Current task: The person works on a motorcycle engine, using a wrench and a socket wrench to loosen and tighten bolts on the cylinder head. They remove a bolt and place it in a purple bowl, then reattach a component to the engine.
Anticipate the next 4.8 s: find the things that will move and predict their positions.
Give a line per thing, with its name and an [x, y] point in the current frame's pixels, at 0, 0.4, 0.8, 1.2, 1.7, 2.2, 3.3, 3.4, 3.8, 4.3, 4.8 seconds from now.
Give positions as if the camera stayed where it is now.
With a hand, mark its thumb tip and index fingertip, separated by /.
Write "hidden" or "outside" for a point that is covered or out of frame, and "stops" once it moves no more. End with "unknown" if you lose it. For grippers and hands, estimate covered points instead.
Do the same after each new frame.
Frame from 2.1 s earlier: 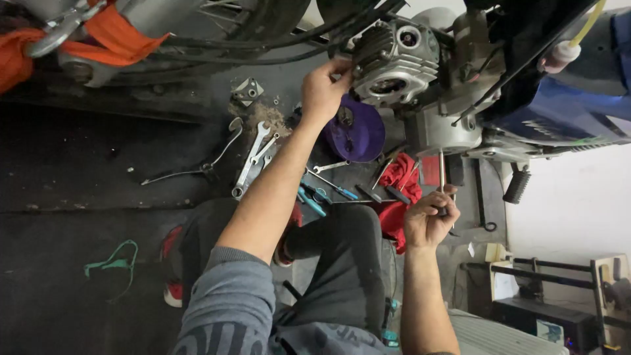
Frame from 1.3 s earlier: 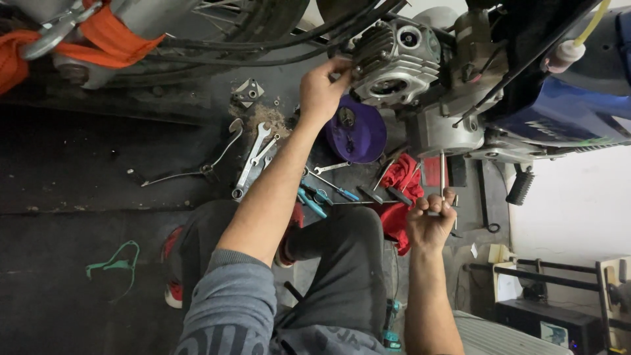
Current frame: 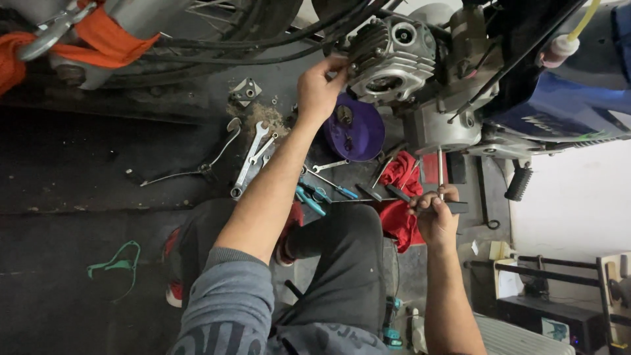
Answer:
right hand: [437, 200]/[441, 190] [438, 200]/[441, 191] [437, 200]/[443, 190] [435, 201]/[439, 190] [433, 200]/[437, 190] [435, 207]/[435, 195] [456, 191]/[443, 197] [456, 189]/[443, 196] [454, 190]/[443, 196] [451, 190]/[442, 197] [449, 188]/[439, 197]

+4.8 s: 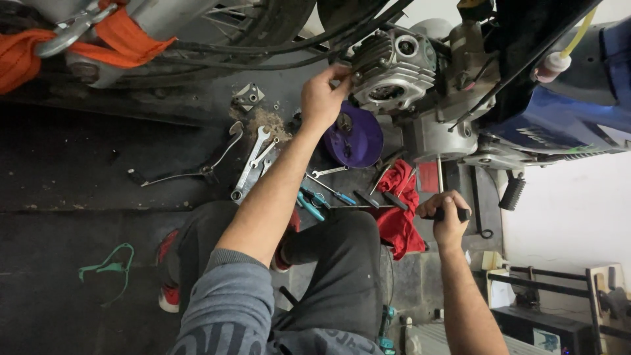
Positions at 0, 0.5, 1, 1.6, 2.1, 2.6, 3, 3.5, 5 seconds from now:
right hand: [447, 196]/[437, 205] [443, 198]/[436, 206] [441, 197]/[434, 208] [433, 200]/[429, 208] [430, 201]/[428, 207] [430, 201]/[426, 206] [427, 201]/[425, 205] stops

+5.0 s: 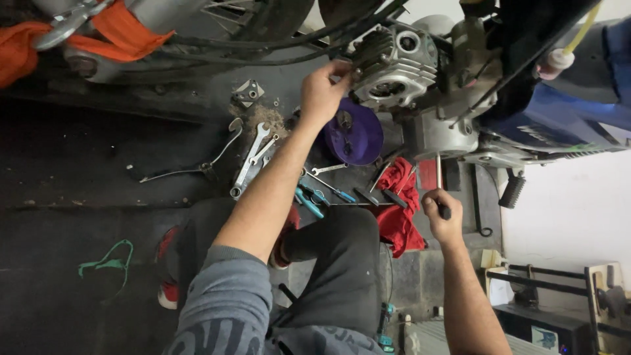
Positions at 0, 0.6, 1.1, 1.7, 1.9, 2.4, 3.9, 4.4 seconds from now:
large T-handle socket wrench: [440, 183] [453, 179] stops
left hand: [350, 75]/[351, 66] [322, 145]/[308, 142] [294, 233]/[288, 226] [399, 94]/[396, 83] [396, 82]/[393, 73] [377, 91]/[373, 89] [289, 244]/[290, 231] [287, 245]/[288, 231]
right hand: [427, 200]/[426, 204] [397, 249]/[395, 243] [324, 250]/[319, 252] [320, 247]/[316, 250] [326, 242]/[321, 247] [331, 240]/[326, 245] [305, 253]/[302, 255] [308, 252]/[305, 256]

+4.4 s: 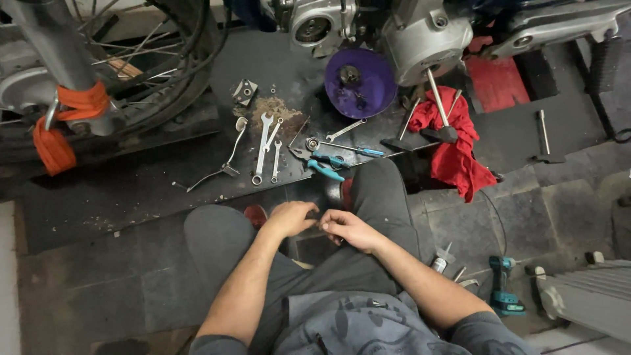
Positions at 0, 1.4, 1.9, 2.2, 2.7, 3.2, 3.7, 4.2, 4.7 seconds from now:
slim T-handle socket wrench: [405, 127] [405, 127] [412, 113] [416, 115] [374, 137] [352, 81] [339, 74] [340, 73] [345, 76]
left hand: [314, 223]/[316, 211] [313, 223]/[316, 209] [316, 219]/[314, 206] [317, 218]/[315, 205] [319, 217]/[317, 203] [319, 216]/[317, 203] [319, 215]/[317, 202] [343, 216]/[342, 200] [441, 130]/[424, 87]
right hand: [324, 226]/[324, 230] [324, 227]/[322, 229] [395, 143]/[403, 127] [400, 148]/[404, 133] [413, 134]/[403, 139] [384, 95]/[379, 118] [378, 82]/[366, 108] [375, 92]/[367, 113] [368, 89]/[361, 115]

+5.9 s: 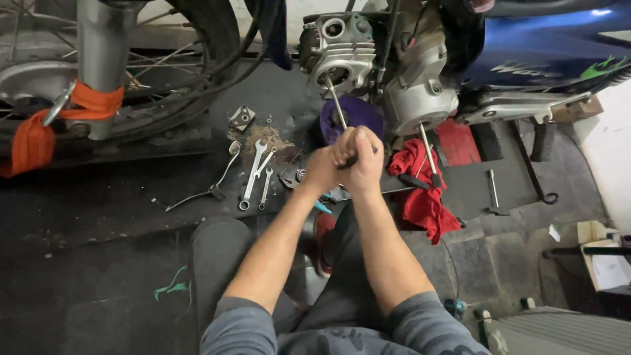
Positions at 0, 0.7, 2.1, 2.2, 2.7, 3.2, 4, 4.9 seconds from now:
slim T-handle socket wrench: [340, 114] [389, 162] [402, 156] [402, 156] [402, 156] [402, 156] [402, 156] hidden
small silver combination wrench: [265, 162] hidden [323, 98] [324, 90] hidden hidden hidden [312, 79]
left hand: [348, 165]/[346, 157] [277, 154]/[270, 152] [311, 102]/[313, 98] [312, 85]/[315, 80] [310, 72]/[309, 62] [305, 72]/[303, 60] [310, 74]/[310, 67] [308, 74]/[314, 70]
right hand: [362, 131]/[357, 152] [373, 175]/[382, 170] [317, 115]/[314, 112] [317, 105]/[314, 100] [325, 99]/[332, 86] [332, 96]/[335, 86] [326, 95]/[336, 85] [319, 91]/[312, 102]

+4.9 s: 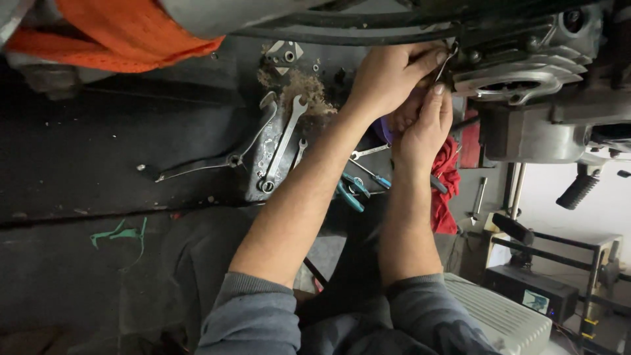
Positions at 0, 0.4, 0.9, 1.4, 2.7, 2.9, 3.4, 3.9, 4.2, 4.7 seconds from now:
small silver combination wrench: [445, 65] [417, 131] [415, 140] [411, 140] [405, 136] [415, 130] [449, 72] [448, 72] hidden hidden
left hand: [442, 54]/[441, 45] [461, 53]/[450, 61] [457, 54]/[454, 68] [457, 50]/[454, 66] [462, 60]/[466, 47] [458, 60]/[458, 44] [445, 55]/[441, 54] [449, 58]/[446, 47] [441, 61]/[443, 47] [435, 61]/[433, 49]
right hand: [441, 86]/[420, 93] [420, 142]/[402, 147] [417, 151]/[400, 156] [414, 149]/[398, 152] [409, 144]/[394, 149] [418, 140]/[401, 143] [452, 89]/[428, 92] [436, 80]/[428, 67] [400, 66]/[411, 55] [384, 56]/[392, 44]

